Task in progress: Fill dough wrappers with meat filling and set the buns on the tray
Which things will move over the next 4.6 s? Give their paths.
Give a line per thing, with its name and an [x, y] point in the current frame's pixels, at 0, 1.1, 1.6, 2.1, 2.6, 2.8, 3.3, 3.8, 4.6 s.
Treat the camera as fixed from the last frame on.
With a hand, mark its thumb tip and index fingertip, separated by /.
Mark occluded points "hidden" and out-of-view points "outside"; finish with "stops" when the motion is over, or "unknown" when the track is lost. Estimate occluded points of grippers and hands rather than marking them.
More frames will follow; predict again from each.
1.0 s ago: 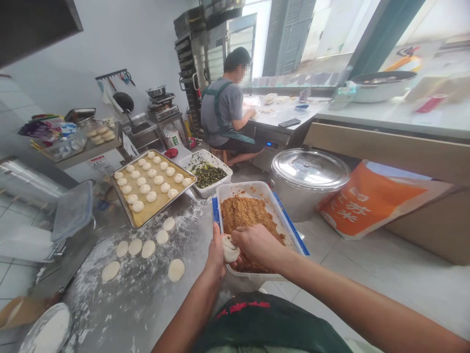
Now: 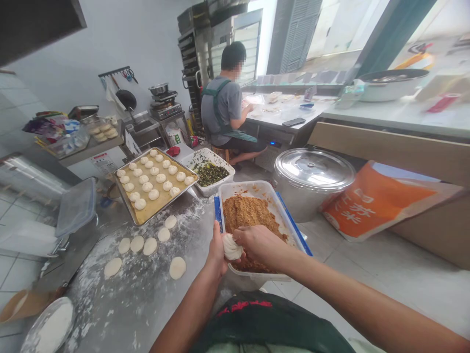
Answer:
pleated filled bun: [233, 247] [224, 242] [222, 242] [222, 247] [221, 248] [223, 251] [221, 250] [224, 253] [219, 249]
left hand: [219, 222]/[238, 236] [210, 220]/[233, 230] [209, 222]/[226, 232] [207, 225]/[227, 237] [211, 227]/[228, 240] [213, 228]/[230, 243] [209, 228]/[229, 243] [211, 229]/[231, 245] [204, 232]/[221, 243]
right hand: [244, 246]/[241, 245] [232, 234]/[233, 243] [230, 233]/[229, 237] [230, 239]/[234, 246] [228, 242]/[232, 246] [228, 245]/[233, 249] [226, 242]/[228, 245] [227, 243]/[228, 246] [221, 239]/[225, 243]

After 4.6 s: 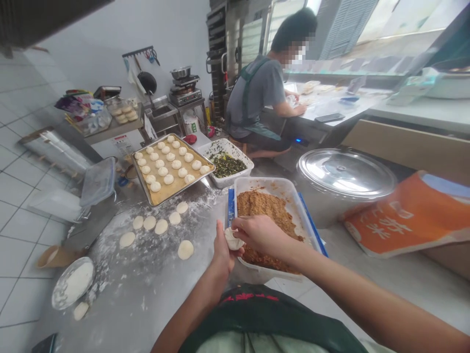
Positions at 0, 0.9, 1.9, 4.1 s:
pleated filled bun: [234, 239] [197, 245] [174, 186] [176, 185]
left hand: [219, 221]/[236, 233] [179, 237]/[194, 240] [148, 211]/[155, 210] [161, 223]/[163, 222]
right hand: [238, 229]/[241, 234] [191, 238]/[194, 240] [170, 181]/[171, 180] [172, 178]/[175, 179]

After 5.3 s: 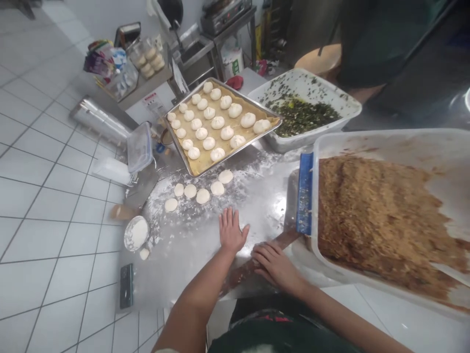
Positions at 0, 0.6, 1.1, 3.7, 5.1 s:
dark wooden rolling pin: [261, 259] [243, 262] [236, 245] [240, 265] [240, 269]
round dough wrapper: hidden [230, 250] [225, 241] hidden [266, 205]
round dough wrapper: [217, 188] [217, 188] [217, 188] [217, 188] [224, 246]
left hand: [247, 225]/[238, 211] [232, 244]/[228, 240] [221, 243]/[220, 242] unknown
right hand: [257, 266]/[250, 254] [236, 249]/[241, 232] [230, 235]/[235, 222] [240, 266]/[234, 251] [239, 257]/[240, 248]

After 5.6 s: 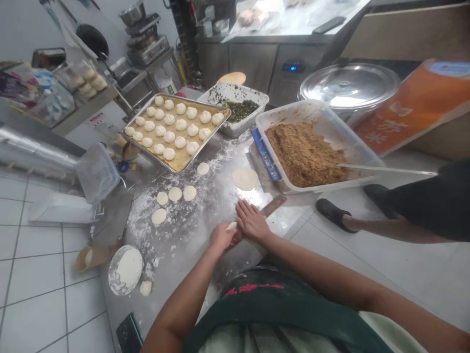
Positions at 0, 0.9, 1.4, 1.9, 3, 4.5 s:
dark wooden rolling pin: [251, 224] [249, 231] [249, 238] [246, 232] [254, 237] [255, 238]
round dough wrapper: [231, 227] [229, 232] [230, 238] hidden [220, 215] [235, 180]
round dough wrapper: [203, 169] [203, 169] [203, 169] [203, 169] [203, 169] [216, 197]
right hand: [243, 224]/[240, 211] [239, 228]/[235, 215] [239, 231]/[234, 219] [241, 229]/[235, 216] [252, 238]/[245, 231] [254, 238]/[246, 232]

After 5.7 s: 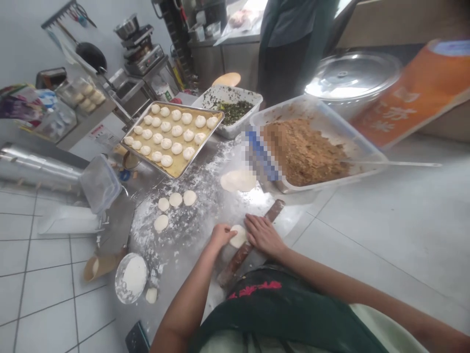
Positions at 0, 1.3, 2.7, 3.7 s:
dark wooden rolling pin: [252, 241] [240, 225] [239, 236] [247, 238]
round dough wrapper: [237, 235] [231, 241] [226, 241] [219, 187]
round dough wrapper: [189, 198] [189, 198] [189, 198] [212, 233]
left hand: [236, 231]/[232, 230] [226, 237]/[226, 239] [223, 244]/[223, 246] [206, 219]/[200, 212]
right hand: [246, 230]/[242, 218] [236, 228]/[231, 216] [235, 230]/[228, 219] [247, 240]/[237, 233]

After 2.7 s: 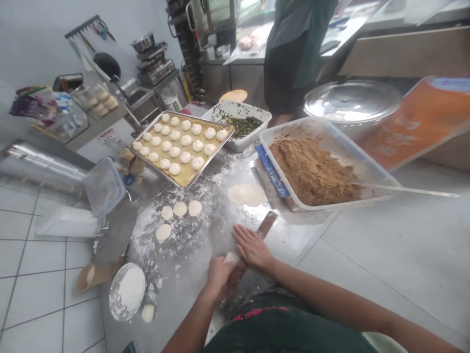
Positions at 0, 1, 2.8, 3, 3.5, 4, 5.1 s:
dark wooden rolling pin: [248, 255] [256, 258] [252, 252] [259, 269] [256, 265] [247, 249] [246, 260]
round dough wrapper: [231, 259] [226, 200] stops
round dough wrapper: [195, 208] [217, 248] [232, 256] [234, 264] [231, 261] [229, 257] [228, 262]
left hand: [230, 262]/[229, 264] [213, 234]/[206, 225] [234, 259]/[232, 255] [226, 258]/[226, 255] [228, 261]/[227, 260] [230, 261]/[229, 263] [224, 267]/[225, 263]
right hand: [244, 249]/[237, 236] [255, 260]/[245, 251] [242, 247]/[238, 234] [248, 258]/[240, 244] [247, 258]/[239, 244] [240, 248]/[233, 235] [240, 251]/[233, 238]

